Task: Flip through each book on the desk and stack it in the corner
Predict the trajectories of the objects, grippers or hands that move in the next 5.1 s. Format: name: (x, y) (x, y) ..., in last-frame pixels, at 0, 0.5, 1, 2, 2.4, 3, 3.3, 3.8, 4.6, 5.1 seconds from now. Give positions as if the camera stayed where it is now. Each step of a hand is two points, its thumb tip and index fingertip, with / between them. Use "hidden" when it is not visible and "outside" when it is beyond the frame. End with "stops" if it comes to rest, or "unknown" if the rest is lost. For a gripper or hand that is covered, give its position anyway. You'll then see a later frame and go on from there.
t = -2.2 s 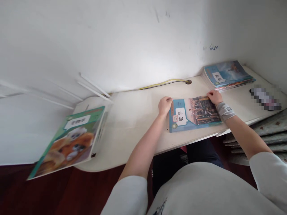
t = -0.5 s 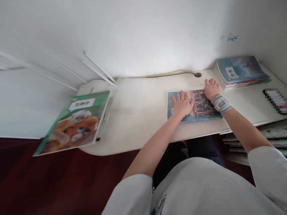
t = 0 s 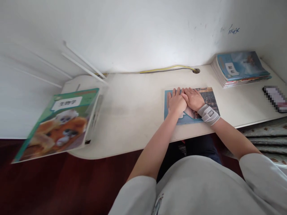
blue math textbook with city photo: (191, 106) (191, 106) (191, 106) (193, 106) (192, 106) (193, 109) (198, 119) (209, 133) (252, 64) hidden
left hand: (185, 96)/(184, 90) (180, 95)/(175, 89) (172, 93)/(166, 91) (163, 87)/(163, 92) (165, 88)/(165, 95) (168, 93)/(171, 93) (173, 99)/(173, 101) (182, 109)/(181, 112) (181, 106)/(182, 104) (180, 105)/(181, 104)
right hand: (183, 95)/(183, 91) (198, 94)/(200, 87) (200, 91)/(199, 88) (202, 84)/(205, 89) (207, 83)/(210, 91) (209, 87)/(210, 88) (216, 98)/(218, 101) (232, 138)/(229, 137) (281, 74)/(273, 74) unknown

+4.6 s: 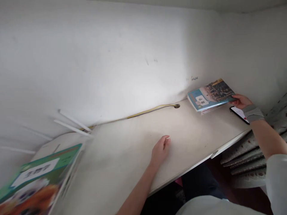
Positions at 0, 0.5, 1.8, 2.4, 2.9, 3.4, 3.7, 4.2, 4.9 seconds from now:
green biology textbook with monkeys: (34, 186) (34, 186) (34, 186) (34, 186) (34, 186) (43, 173) (50, 163) (142, 142) (150, 145)
clear plastic book cover: hidden hidden (122, 133) (148, 128) (155, 142) stops
left hand: (168, 140)/(169, 138) (167, 139)/(168, 138) (126, 138)/(130, 140) (126, 146)/(125, 137) (128, 159)/(124, 153) unknown

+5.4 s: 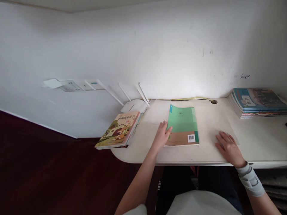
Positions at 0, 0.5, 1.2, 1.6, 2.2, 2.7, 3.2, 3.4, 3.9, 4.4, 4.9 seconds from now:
green biology textbook with monkeys: (182, 126) (186, 126) (184, 125) (182, 126) (193, 124) (195, 125) (196, 125) (197, 126) (198, 124) (197, 124) (195, 125)
left hand: (171, 127)/(169, 122) (198, 130)/(204, 121) (191, 137)/(188, 124) (192, 141)/(191, 129) (214, 139)/(218, 135) (217, 139)/(221, 134) (219, 141)/(221, 136) (221, 142)/(221, 139) (226, 129)/(225, 131) (221, 117)/(219, 115) (215, 107)/(216, 106)
right hand: (217, 144)/(216, 137) (222, 138)/(223, 132) (196, 130)/(198, 134) (195, 128)/(195, 136) (228, 138)/(227, 132) (227, 137)/(226, 132) (225, 137)/(226, 132) (225, 137)/(226, 131) (225, 138)/(224, 130) (223, 140)/(220, 132) (221, 140)/(218, 134)

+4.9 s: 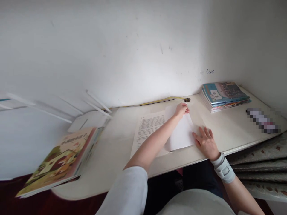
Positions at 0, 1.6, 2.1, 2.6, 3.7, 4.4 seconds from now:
left hand: (187, 107)/(188, 105) (182, 107)/(183, 106) (183, 109)/(182, 109) (183, 105)/(184, 107) (182, 146)/(181, 136) (176, 143)/(181, 133)
right hand: (196, 140)/(193, 134) (195, 139)/(192, 134) (196, 139)/(193, 133) (195, 140)/(193, 133) (199, 124)/(199, 118) (198, 124)/(200, 117)

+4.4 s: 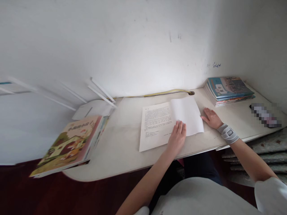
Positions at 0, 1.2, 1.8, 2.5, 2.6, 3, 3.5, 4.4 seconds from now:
green biology textbook with monkeys: (171, 122) (175, 122) (177, 121) (180, 121) (182, 120) (179, 120) (180, 119) (171, 122)
clear plastic book cover: (165, 121) (166, 121) (167, 121) (167, 121) (167, 121) (167, 121) (166, 121) (151, 125)
left hand: (180, 134)/(185, 124) (187, 131)/(192, 125) (189, 131)/(195, 122) (196, 131)/(200, 121) (194, 130)/(200, 120) (188, 133)/(190, 118) (189, 132)/(192, 123) (163, 129)/(157, 119)
right hand: (202, 117)/(203, 110) (200, 119)/(202, 111) (200, 119)/(202, 110) (201, 119)/(202, 110) (201, 119)/(203, 110) (201, 119)/(204, 109) (202, 117)/(205, 108) (179, 132)/(176, 123)

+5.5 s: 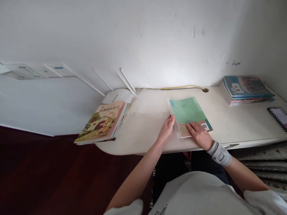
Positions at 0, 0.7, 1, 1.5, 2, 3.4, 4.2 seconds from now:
green biology textbook with monkeys: (190, 117) (206, 105) (208, 119) (209, 120) (210, 116) stops
clear plastic book cover: (175, 116) (203, 109) (206, 117) (184, 121) (183, 117) stops
left hand: (177, 117)/(180, 119) (213, 131)/(205, 112) (206, 127)/(208, 123) (158, 141)/(151, 132) (185, 130)/(183, 121) (196, 128)/(194, 123) (196, 128)/(194, 123)
right hand: (192, 133)/(186, 125) (212, 126)/(206, 115) (213, 133)/(209, 129) (200, 130)/(196, 126) (190, 123)/(189, 117) (222, 118)/(222, 117) (224, 118)/(225, 118)

